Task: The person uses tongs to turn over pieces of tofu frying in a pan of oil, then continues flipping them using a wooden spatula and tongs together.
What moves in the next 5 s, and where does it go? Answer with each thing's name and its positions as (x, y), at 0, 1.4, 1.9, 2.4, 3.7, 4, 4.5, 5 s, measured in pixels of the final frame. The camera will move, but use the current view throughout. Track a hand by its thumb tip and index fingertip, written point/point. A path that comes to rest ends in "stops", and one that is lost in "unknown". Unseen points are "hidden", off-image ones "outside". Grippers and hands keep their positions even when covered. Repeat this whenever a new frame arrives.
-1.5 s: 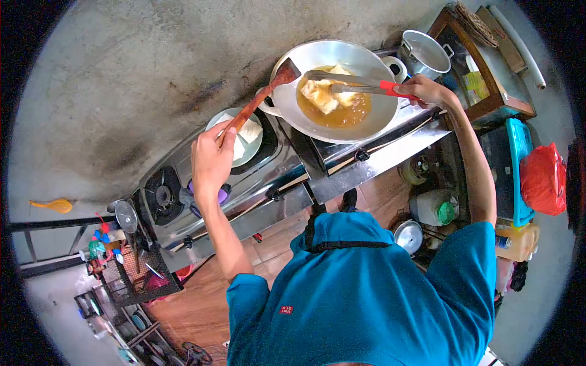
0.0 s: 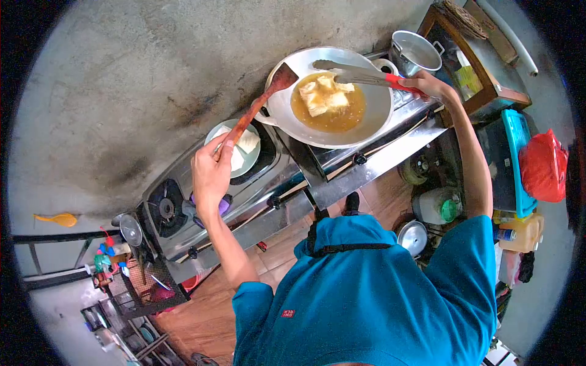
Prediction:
wooden spatula: (255, 106) (254, 106) (240, 113) (248, 112) (258, 115) stops
metal tongs with red handles: (374, 78) (353, 90) (346, 94) (368, 97) (387, 107) (383, 99) (369, 116) (377, 109)
long rectangular piece of fried tofu: (313, 99) (311, 101) (304, 109) (313, 113) (319, 114) (319, 114) (319, 113) (322, 118)
left hand: (229, 141)/(227, 137) (227, 144)/(224, 139) (213, 156)/(211, 149) (222, 144)/(220, 139) (233, 145)/(231, 141) stops
right hand: (399, 80)/(416, 94) (373, 88)/(390, 101) (371, 93)/(382, 103) (400, 99)/(408, 110) (417, 109)/(427, 118) (420, 103)/(431, 117) (402, 118)/(410, 125) (417, 116)/(411, 108)

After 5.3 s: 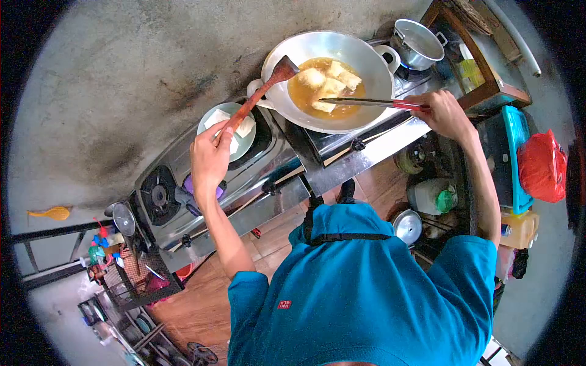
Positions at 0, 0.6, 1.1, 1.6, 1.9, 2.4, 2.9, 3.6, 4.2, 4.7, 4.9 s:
metal tongs with red handles: (377, 102) (378, 106) (377, 105) (376, 104) (392, 94) (385, 93) (374, 86) (377, 77) (394, 85) (380, 69) (379, 72)
long rectangular piece of fried tofu: (327, 95) (331, 91) (332, 91) (332, 90) (341, 91) stops
oblong piece of fried tofu: (344, 76) (344, 76) (344, 76) (344, 76) (344, 76) (344, 76) (347, 69) (342, 71) (342, 71) (335, 66) (332, 68)
right hand: (418, 112)/(409, 101) (416, 117)/(409, 106) (412, 115)/(403, 105) (408, 114)/(400, 103) (426, 107)/(422, 94) (416, 106)/(413, 95) (405, 102)/(399, 89) (407, 96)/(404, 82) (421, 105)/(424, 102) (404, 87)/(406, 82) (405, 89)/(402, 79)

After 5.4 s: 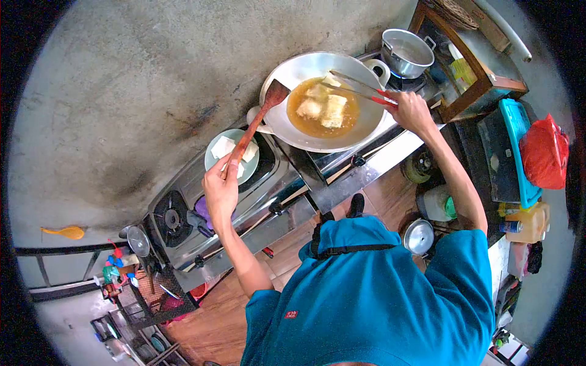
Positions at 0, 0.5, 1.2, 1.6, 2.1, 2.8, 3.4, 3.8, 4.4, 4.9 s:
wooden spatula: (255, 124) (259, 124) (280, 106) (280, 101) (266, 101) (259, 109) (263, 115) (259, 121) (261, 126) (261, 129)
metal tongs with red handles: (364, 90) (373, 81) (368, 87) (369, 80) (368, 77) (369, 78) (381, 96) (382, 91) (382, 109) (380, 103)
left hand: (234, 161)/(230, 157) (239, 157)/(236, 152) (264, 116)/(259, 114) (260, 110)/(260, 107) (245, 115)/(241, 111) (238, 128)/(235, 125) (242, 140)/(239, 137) (239, 153)/(237, 149) (240, 157)/(237, 153) (237, 160)/(235, 155)
right hand: (385, 104)/(384, 92) (403, 95)/(406, 89) (397, 90)/(404, 97) (400, 86)/(408, 95) (399, 83)/(403, 91) (400, 85)/(408, 94) (404, 101)/(417, 112) (410, 98)/(422, 111) (411, 113)/(424, 125) (408, 102)/(416, 111)

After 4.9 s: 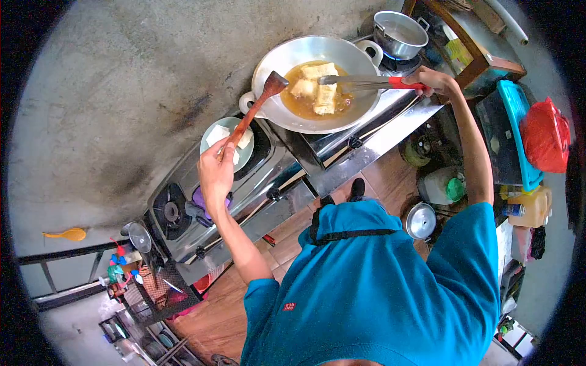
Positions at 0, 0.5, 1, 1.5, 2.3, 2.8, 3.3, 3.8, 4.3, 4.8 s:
wooden spatula: (252, 113) (249, 114) (248, 116) (253, 114) (266, 96) (265, 94) (243, 95) (243, 94) (253, 106) (251, 105)
metal tongs with red handles: (374, 82) (365, 91) (370, 90) (368, 88) (366, 90) (364, 89) (370, 92) (365, 68) (355, 63) (363, 95)
long rectangular piece of fried tofu: (325, 98) (312, 104) (313, 102) (310, 101) (313, 97) (315, 94) (307, 99) stops
left hand: (229, 145)/(227, 141) (228, 147)/(225, 143) (225, 150)/(223, 145) (227, 127)/(227, 123) (241, 98)/(240, 96) (234, 97)/(232, 96) (209, 109)/(207, 107) (214, 122)/(213, 119) (229, 134)/(227, 131) (231, 134)/(229, 131)
right hand: (402, 81)/(411, 90) (395, 87)/(400, 97) (402, 90)/(413, 99) (400, 89)/(412, 99) (397, 95)/(403, 101) (394, 90)/(405, 101) (403, 89)/(417, 99) (394, 71)/(405, 80) (384, 66)/(398, 77) (393, 98)/(402, 107)

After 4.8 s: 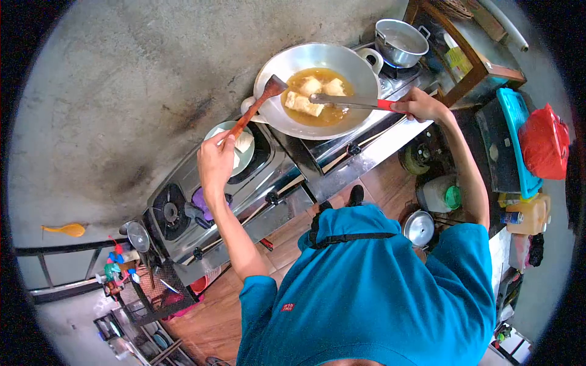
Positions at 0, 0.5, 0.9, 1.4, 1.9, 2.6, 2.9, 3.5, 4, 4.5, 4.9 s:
wooden spatula: (253, 110) (263, 100) (264, 96) (259, 96) (263, 93) (265, 91) (239, 100) (251, 105) (271, 110) (287, 104) (284, 101)
metal tongs with red handles: (362, 102) (358, 94) (351, 91) (345, 88) (350, 83) (349, 82) (330, 83) (364, 83) (377, 90) (378, 91) (370, 93)
long rectangular piece of fried tofu: (304, 104) (304, 104) (304, 104) (304, 104) (304, 104) (304, 104) (304, 104) (304, 104) (304, 104) (304, 104) (320, 99)
small square piece of fried tofu: (310, 86) (307, 89) (308, 88) (299, 86) (298, 82) (296, 81) (282, 92) (294, 95) (310, 87) (316, 81) (307, 76)
left hand: (232, 137)/(230, 135) (247, 112)/(243, 110) (246, 108)/(243, 106) (242, 108)/(239, 107) (245, 101)/(243, 100) (243, 99)/(243, 97) (219, 115)/(215, 113) (229, 121)/(228, 117) (253, 124)/(251, 121) (270, 118)/(266, 117) (270, 115)/(267, 113)
right hand: (391, 106)/(400, 115) (384, 98)/(394, 110) (378, 92)/(387, 105) (369, 92)/(377, 105) (376, 85)/(383, 99) (376, 88)/(380, 99) (360, 82)/(366, 91) (396, 86)/(403, 95) (409, 85)/(422, 93) (401, 84)/(408, 96) (393, 88)/(401, 102)

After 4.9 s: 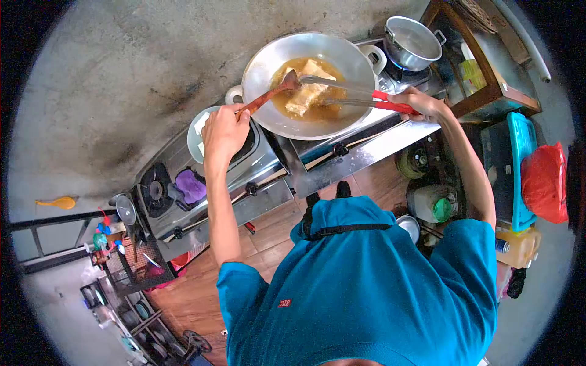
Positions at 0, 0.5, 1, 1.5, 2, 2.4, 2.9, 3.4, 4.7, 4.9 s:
metal tongs with red handles: (363, 96) (353, 96) (348, 97) (347, 97) (346, 96) (353, 89) (357, 84) (356, 81) (354, 90) (353, 91)
left hand: (246, 112)/(245, 109) (238, 116)/(236, 112) (231, 113)/(228, 110) (233, 110)/(230, 108) (234, 107)/(231, 107) (236, 105)/(233, 104) (235, 101)/(233, 98) (236, 107)/(232, 105) (229, 102)/(228, 101) (229, 105)/(226, 103)
right hand: (388, 95)/(397, 110) (379, 101)/(387, 115) (377, 103)/(380, 114) (373, 103)/(378, 114) (373, 101)/(380, 115) (382, 93)/(391, 100) (385, 84)/(392, 97) (385, 80)/(395, 93) (384, 88)/(390, 100) (383, 92)/(388, 103)

